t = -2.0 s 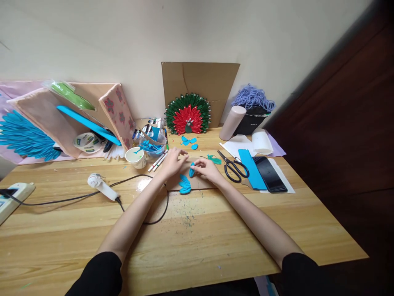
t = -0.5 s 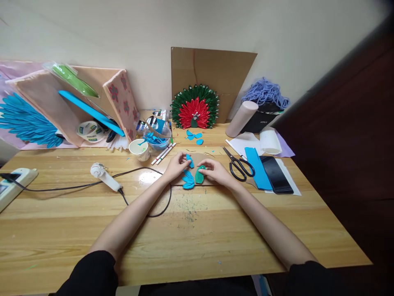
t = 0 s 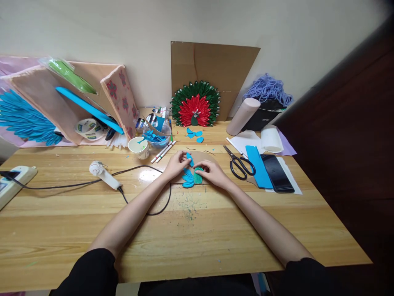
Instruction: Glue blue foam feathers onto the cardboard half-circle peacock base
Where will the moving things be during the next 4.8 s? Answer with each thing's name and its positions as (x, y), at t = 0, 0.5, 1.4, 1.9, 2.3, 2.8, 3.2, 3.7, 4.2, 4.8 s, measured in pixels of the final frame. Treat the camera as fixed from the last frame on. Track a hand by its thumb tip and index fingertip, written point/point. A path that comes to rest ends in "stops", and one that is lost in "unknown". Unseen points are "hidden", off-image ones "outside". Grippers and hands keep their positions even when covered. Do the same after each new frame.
blue foam feather: (190, 160) (191, 159) (190, 159) (190, 160) (191, 160) (190, 165) (190, 170) stops
left hand: (191, 160)/(191, 155) (191, 160)/(191, 155) (191, 160)/(191, 154) (191, 160)/(191, 155) (192, 160)/(192, 155) (188, 166)/(190, 159) (190, 163)/(190, 164) (191, 162)/(192, 165) stops
right hand: (196, 171)/(193, 168) (196, 171)/(193, 168) (204, 185)/(196, 181) stops

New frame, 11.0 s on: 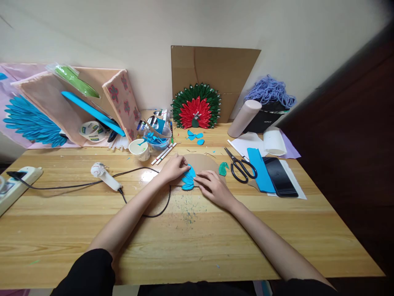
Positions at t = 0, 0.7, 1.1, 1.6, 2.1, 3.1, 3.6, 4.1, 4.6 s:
blue foam feather: (191, 171) (175, 176) (116, 196) (79, 209) (79, 207) (84, 206) (83, 205) (60, 229) (89, 214)
white hot glue gun: (105, 176) (105, 176) (105, 176) (104, 180) (105, 196) (109, 195) (109, 194) (102, 183) (94, 181)
left hand: (190, 167)/(186, 165) (170, 174)/(168, 175) (120, 195)/(127, 201) (73, 215)/(93, 211) (75, 212)/(92, 208) (79, 211)/(96, 208) (78, 212)/(96, 208) (47, 238)/(74, 225) (80, 216)/(98, 220)
right hand: (201, 186)/(193, 179) (180, 180)/(180, 179) (130, 196)/(122, 197) (101, 189)/(106, 191) (107, 206)/(111, 209) (113, 203)/(119, 206) (114, 203)/(120, 207) (100, 193)/(103, 194) (110, 193)/(112, 186)

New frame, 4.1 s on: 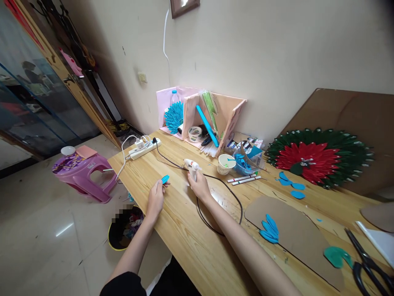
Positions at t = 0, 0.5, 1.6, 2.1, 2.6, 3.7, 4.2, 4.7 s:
blue foam feather: (165, 179) (184, 183) (277, 220) (288, 216) (284, 218) stops
green peacock body cutout: (337, 257) (337, 257) (337, 257) (337, 250) (327, 244) (291, 234) stops
left hand: (161, 180)/(169, 183) (182, 181)/(185, 191) (275, 213)/(270, 214) (285, 206)/(281, 208) (281, 208)/(278, 211) (283, 211)/(278, 211) stops
right hand: (189, 174)/(188, 175) (201, 179)/(202, 175) (286, 221)/(286, 215) (330, 252)/(346, 239) (328, 250)/(334, 235) (290, 242)/(289, 229) stops

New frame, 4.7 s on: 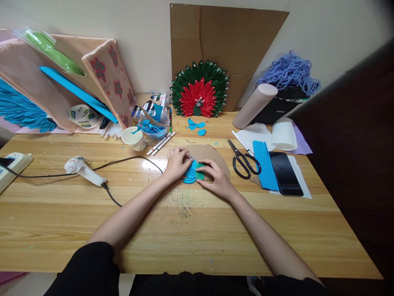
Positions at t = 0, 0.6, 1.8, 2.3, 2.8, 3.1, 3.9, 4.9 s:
green peacock body cutout: (200, 172) (200, 172) (200, 172) (200, 172) (201, 171) (222, 162) stops
right hand: (199, 180)/(196, 171) (199, 180)/(196, 172) (199, 180)/(197, 173) (199, 180)/(197, 173) (201, 179)/(200, 173) (218, 168)/(218, 161) (198, 167)/(197, 167) (199, 167)/(197, 167)

